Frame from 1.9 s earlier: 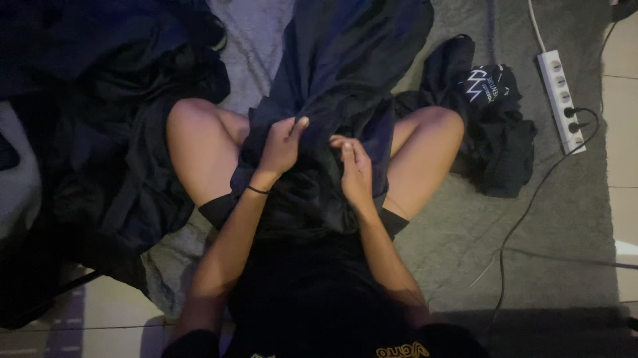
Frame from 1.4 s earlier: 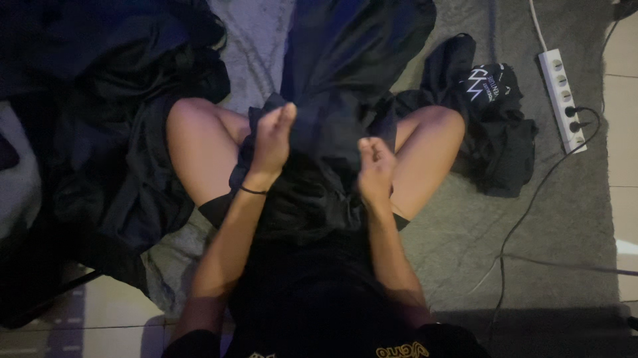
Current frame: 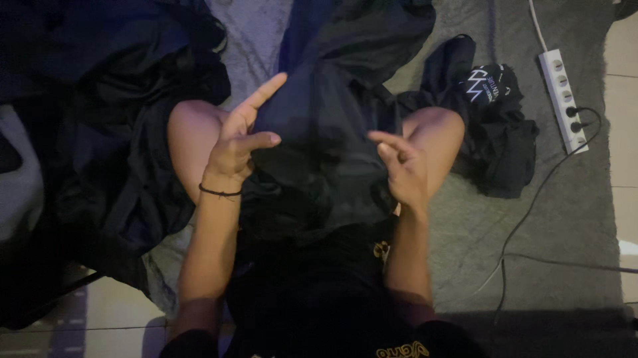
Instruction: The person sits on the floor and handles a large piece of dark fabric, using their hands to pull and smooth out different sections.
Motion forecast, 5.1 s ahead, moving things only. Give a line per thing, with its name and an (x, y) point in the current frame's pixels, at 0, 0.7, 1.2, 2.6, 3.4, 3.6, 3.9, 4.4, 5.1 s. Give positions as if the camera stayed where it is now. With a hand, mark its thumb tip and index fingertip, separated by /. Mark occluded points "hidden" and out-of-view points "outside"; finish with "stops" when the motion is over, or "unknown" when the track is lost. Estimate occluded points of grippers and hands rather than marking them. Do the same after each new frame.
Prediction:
large dark navy fabric: (334, 107) (335, 109) (336, 102) (326, 109) (317, 105) (319, 105) (321, 107) (328, 109) (331, 108)
left hand: (283, 142)/(280, 81) (270, 190)/(299, 154) (276, 200)/(295, 155) (311, 180)/(299, 187) (279, 134)/(262, 140) (305, 146)/(301, 136) (326, 204)/(302, 163) (311, 155)/(295, 153) (291, 131)/(290, 121)
right hand: (380, 152)/(377, 135) (347, 161)/(346, 160) (402, 41)/(419, 32) (355, 123)/(383, 108) (311, 180)/(344, 136) (308, 199)/(315, 169) (340, 183)/(343, 183) (353, 174)/(363, 169) (390, 144)/(398, 145)

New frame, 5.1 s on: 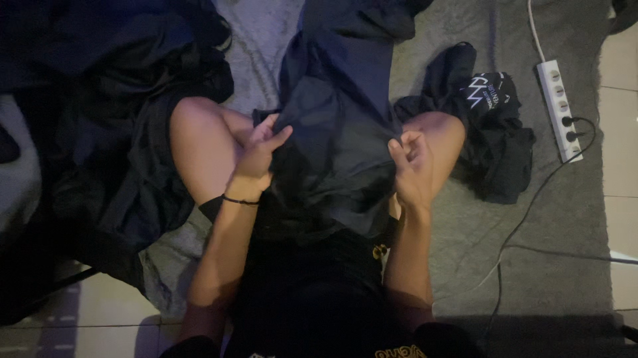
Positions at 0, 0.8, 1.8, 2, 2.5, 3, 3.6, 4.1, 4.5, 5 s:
left hand: (297, 129)/(295, 119) (260, 157)/(251, 136) (335, 205)/(324, 207) (339, 215)/(327, 215) (338, 215)/(324, 213) (320, 185)/(313, 180) (319, 151)/(298, 140) (306, 142)/(299, 144) (308, 136)/(307, 141) (305, 138)/(301, 137)
right hand: (393, 146)/(401, 146) (366, 186)/(361, 164) (398, 137)/(398, 137) (399, 148)/(405, 140) (356, 151)/(368, 152) (362, 152)/(370, 153) (367, 143)/(373, 142) (354, 155)/(371, 157) (356, 155)/(366, 164) (356, 154)/(368, 149)

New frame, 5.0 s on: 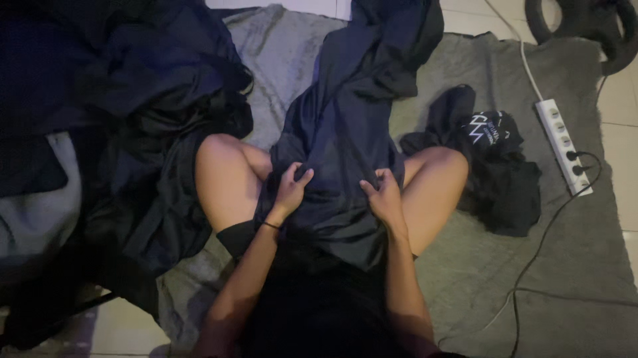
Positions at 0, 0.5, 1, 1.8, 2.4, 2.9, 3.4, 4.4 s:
left hand: (316, 171)/(313, 170) (278, 146)/(279, 152) (304, 174)/(295, 173) (291, 170)/(295, 158) (290, 169)/(290, 151) (287, 153)/(296, 166) (275, 140)/(286, 154) (312, 183)/(282, 172)
right hand: (364, 186)/(375, 182) (392, 160)/(390, 162) (385, 161)/(385, 160) (368, 176)/(375, 176) (364, 173)/(368, 178) (362, 176)/(368, 184) (384, 160)/(383, 169) (376, 163)/(370, 171)

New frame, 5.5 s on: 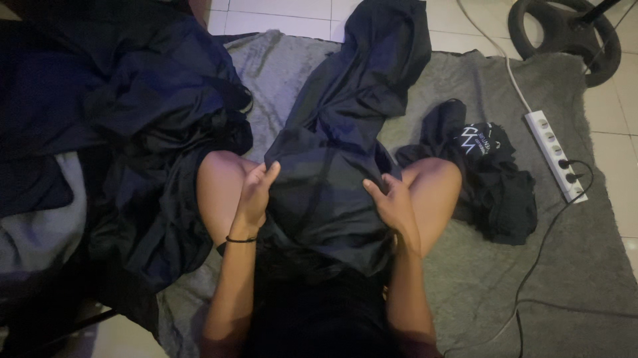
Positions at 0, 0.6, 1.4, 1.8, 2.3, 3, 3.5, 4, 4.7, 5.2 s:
left hand: (280, 167)/(289, 166) (278, 166)/(285, 160) (269, 160)/(277, 177) (274, 160)/(284, 161) (261, 153)/(275, 156) (284, 171)/(277, 166) (276, 190)/(262, 170) (339, 225)/(338, 198) (336, 226)/(314, 220) (321, 200)/(314, 198)
right hand: (370, 187)/(376, 194) (387, 178)/(384, 184) (376, 184)/(384, 182) (383, 176)/(396, 170) (352, 203)/(361, 168) (414, 174)/(424, 163) (376, 209)/(370, 201) (349, 235)/(355, 245) (370, 189)/(374, 199) (363, 189)/(366, 190)

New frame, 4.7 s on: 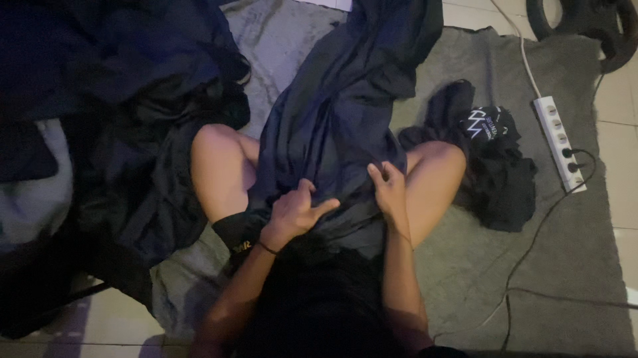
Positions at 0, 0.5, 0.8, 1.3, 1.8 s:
left hand: (337, 207)/(313, 200) (322, 179)/(314, 177) (316, 178)/(306, 154) (320, 158)/(325, 155) (311, 149)/(315, 136)
right hand: (373, 170)/(375, 180) (366, 169)/(368, 171) (358, 174)/(364, 171) (358, 174)/(356, 176) (400, 163)/(396, 165)

